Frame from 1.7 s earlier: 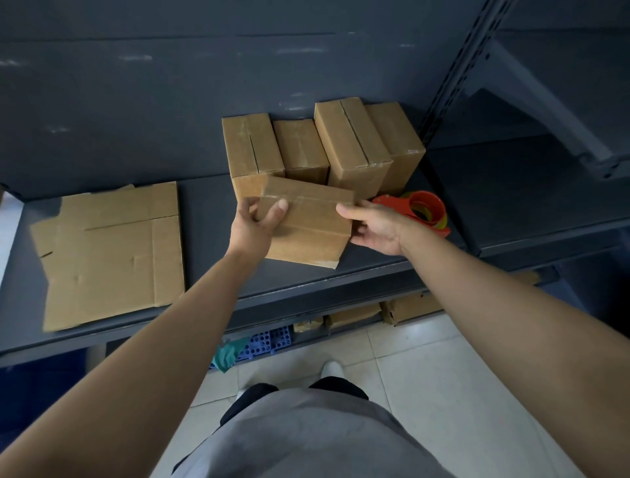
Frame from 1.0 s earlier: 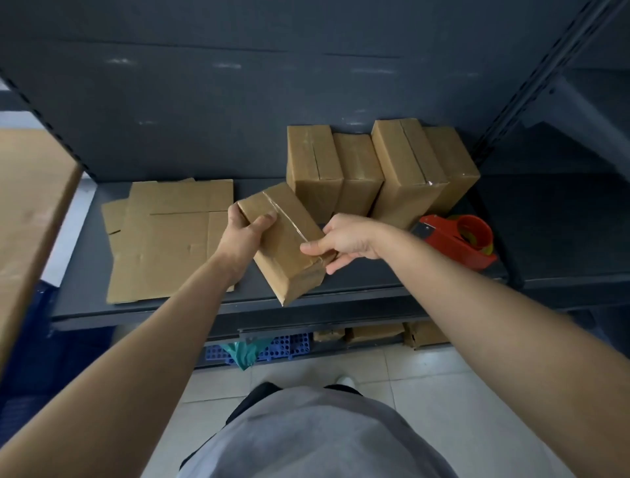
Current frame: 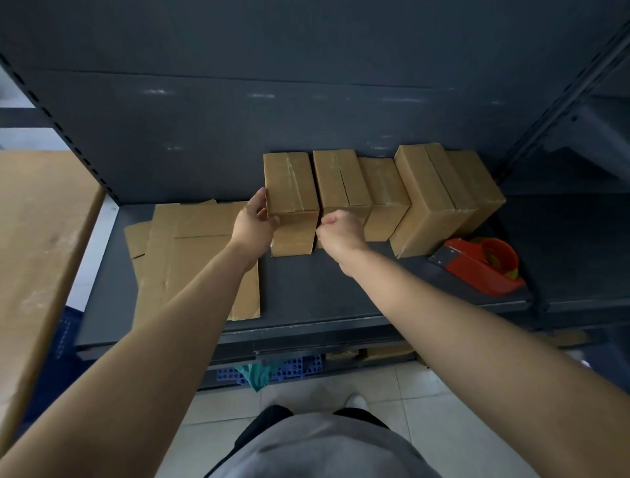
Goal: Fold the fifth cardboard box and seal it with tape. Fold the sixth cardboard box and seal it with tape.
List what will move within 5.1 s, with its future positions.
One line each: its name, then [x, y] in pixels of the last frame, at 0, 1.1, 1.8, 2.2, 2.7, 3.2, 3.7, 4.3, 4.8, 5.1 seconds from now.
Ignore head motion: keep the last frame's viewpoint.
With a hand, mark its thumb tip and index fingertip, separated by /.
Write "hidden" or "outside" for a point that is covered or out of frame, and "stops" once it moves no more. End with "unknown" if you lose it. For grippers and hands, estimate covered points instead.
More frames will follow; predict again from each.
larger folding cardboard box: [197, 256] [200, 259] [291, 261] [372, 265] [386, 263] [387, 268] [398, 275] [406, 267] stops
left hand: [273, 219]/[266, 188] [195, 284]/[163, 272] [253, 211]/[187, 205] [356, 221]/[310, 214] [365, 220]/[305, 206] [359, 231]/[300, 205] [362, 249]/[327, 210] [373, 243]/[356, 200] [365, 236]/[363, 203] [370, 233]/[372, 216]
right hand: [325, 232]/[321, 219] [235, 283]/[241, 273] [344, 231]/[321, 225] [432, 243]/[415, 230] [452, 221]/[443, 231] [445, 230]/[447, 229] [455, 209]/[461, 230] [473, 213]/[468, 216] [476, 229]/[466, 238] [473, 230]/[457, 239]

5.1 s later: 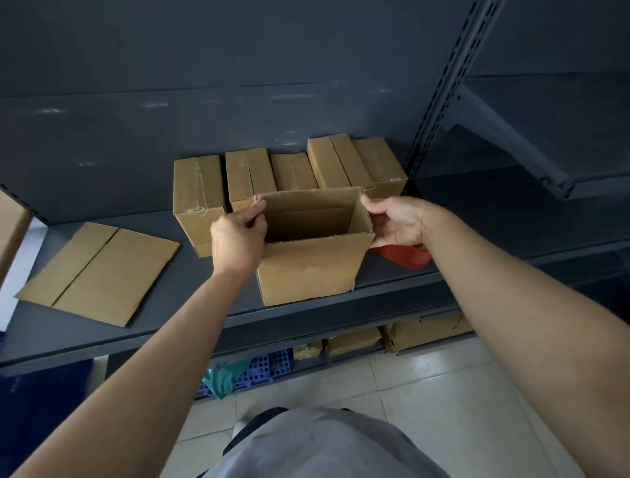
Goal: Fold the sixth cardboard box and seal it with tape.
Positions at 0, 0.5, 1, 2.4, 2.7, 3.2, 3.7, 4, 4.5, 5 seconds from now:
larger folding cardboard box: [312, 246] [312, 247] [313, 248] [309, 253] [309, 259] [309, 257] stops
red tape dispenser: [404, 254] [404, 254] [404, 254] [404, 254] [404, 254] [404, 254] [404, 254] [404, 254] [399, 235] [404, 247]
left hand: [256, 216]/[259, 201] [273, 217]/[273, 201] [304, 241]/[287, 217] [286, 237]/[253, 189] [287, 236]/[280, 216] [283, 231]/[280, 217] [284, 227]/[285, 213] [310, 224]/[303, 209] [317, 223]/[319, 210] [316, 223]/[318, 211]
right hand: [357, 203]/[349, 215] [332, 218]/[346, 203] [337, 220]/[351, 198] [330, 209]/[327, 207] [332, 232]/[317, 218] [324, 210]/[323, 207] [320, 208]/[318, 209] [380, 205]/[376, 206] [390, 259]/[401, 236] [400, 259]/[403, 242]

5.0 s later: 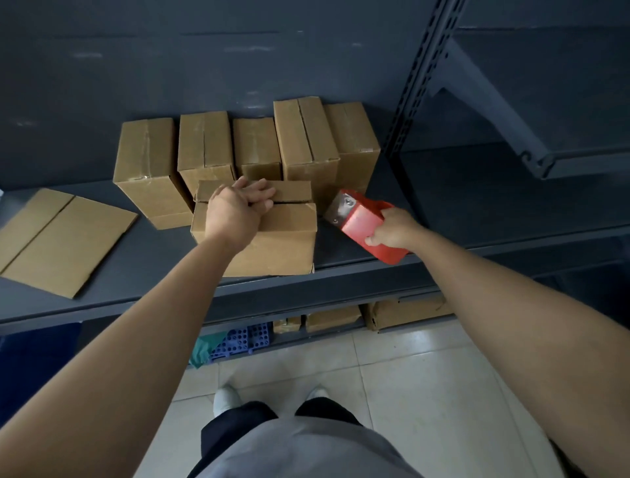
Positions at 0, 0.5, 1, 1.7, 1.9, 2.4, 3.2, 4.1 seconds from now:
larger folding cardboard box: [264, 229] [267, 230] [262, 233] [256, 233] [256, 233] [256, 233] [256, 233] [246, 227]
red tape dispenser: [368, 227] [355, 197] [287, 167] [280, 169] [276, 169] [271, 177] [228, 176] [213, 174]
left hand: [266, 197]/[271, 184] [267, 198]/[273, 184] [250, 200]/[266, 190] [248, 157]/[269, 174] [256, 174]/[262, 173] [203, 169]/[201, 177] [174, 172]/[168, 189] [185, 184]/[180, 208]
right hand: [366, 239]/[373, 221] [355, 223]/[342, 209] [324, 186]/[311, 194] [313, 195]/[309, 199] [306, 195]/[305, 197] [286, 193]/[305, 200] [219, 194]/[263, 195] [211, 183]/[240, 183]

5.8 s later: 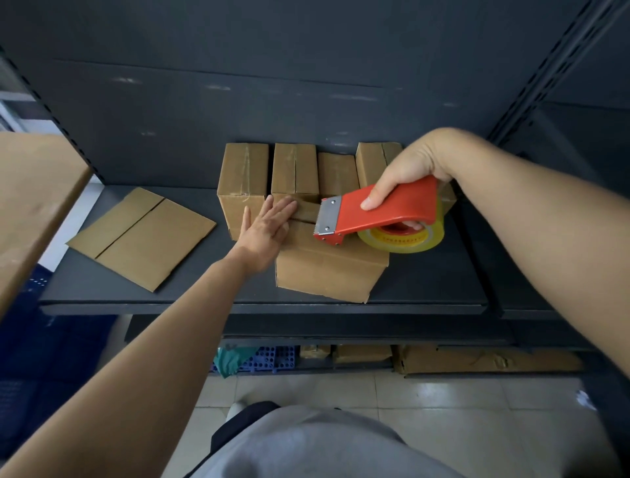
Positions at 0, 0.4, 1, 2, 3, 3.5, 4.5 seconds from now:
larger folding cardboard box: [328, 256] [338, 259] [338, 253] [341, 249] [339, 249] [339, 247] [334, 247]
red tape dispenser: [382, 213] [411, 223] [455, 239] [512, 273] [429, 280] [436, 262] [444, 264]
left hand: [282, 218]/[293, 195] [317, 242]/[313, 204] [320, 238]/[316, 202] [372, 234]/[375, 210] [376, 237]/[381, 214] [375, 237]/[379, 213] [341, 228]/[338, 201]

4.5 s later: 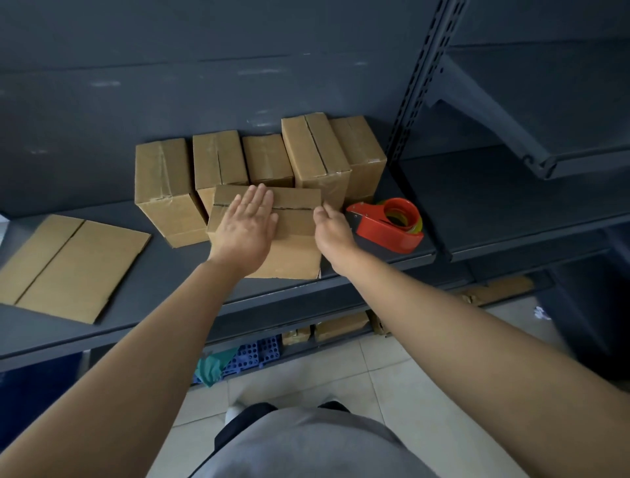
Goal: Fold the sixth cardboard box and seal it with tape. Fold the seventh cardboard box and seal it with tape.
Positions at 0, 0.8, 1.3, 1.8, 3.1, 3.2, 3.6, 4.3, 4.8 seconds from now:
larger folding cardboard box: [273, 232] [267, 231] [268, 233] [263, 241] [97, 204] [104, 205] [120, 203] [120, 212] [139, 236]
left hand: [274, 211]/[267, 184] [246, 209]/[204, 190] [248, 213]/[214, 207] [242, 229]/[204, 219] [95, 192]/[54, 175] [98, 194]/[61, 178] [113, 192]/[83, 179] [126, 213]/[84, 190] [154, 226]/[93, 220]
right hand: [319, 206]/[324, 202] [318, 197]/[317, 215] [314, 205]/[305, 213] [313, 208]/[305, 206] [118, 217]/[139, 213] [120, 215]/[143, 211] [123, 197]/[153, 193] [130, 204]/[155, 197] [157, 227]/[175, 217]

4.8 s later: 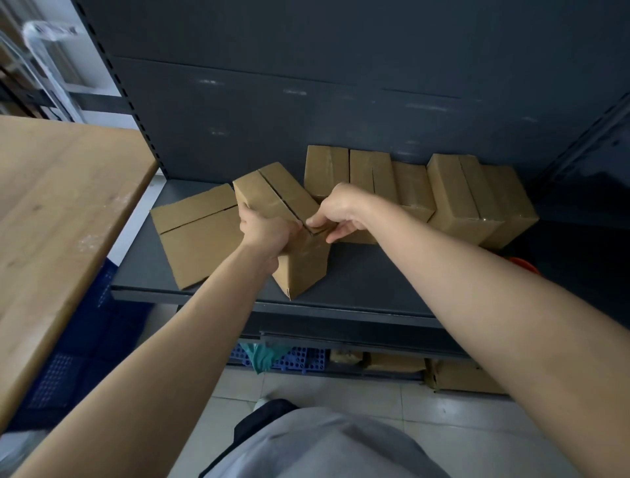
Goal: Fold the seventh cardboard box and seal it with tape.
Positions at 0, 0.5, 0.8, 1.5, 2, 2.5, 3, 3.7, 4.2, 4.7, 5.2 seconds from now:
larger folding cardboard box: [285, 227] [312, 244] [311, 249] [314, 252] [373, 266] [372, 265] [378, 268] [376, 266] [377, 267] [375, 279] [375, 279]
red tape dispenser: [523, 265] [523, 265] [523, 265] [523, 265] [523, 265] [523, 265] [523, 265] [498, 280] [535, 289] [494, 256] [448, 243]
left hand: [302, 222]/[250, 202] [299, 211]/[263, 191] [295, 205]/[266, 202] [290, 212]/[269, 210] [349, 225]/[327, 224] [347, 227]/[328, 230] [354, 228]/[339, 211] [406, 243]/[401, 234] [408, 242]/[406, 241] [414, 196]/[443, 235] [373, 217]/[390, 216]
right hand: [307, 225]/[318, 219] [333, 253]/[343, 231] [345, 252]/[345, 219] [345, 242]/[347, 238] [400, 253]/[405, 242] [394, 259]/[405, 260] [453, 248]/[457, 250] [491, 304]/[503, 282] [553, 306]/[515, 289] [548, 262]/[476, 259] [499, 235]/[446, 248]

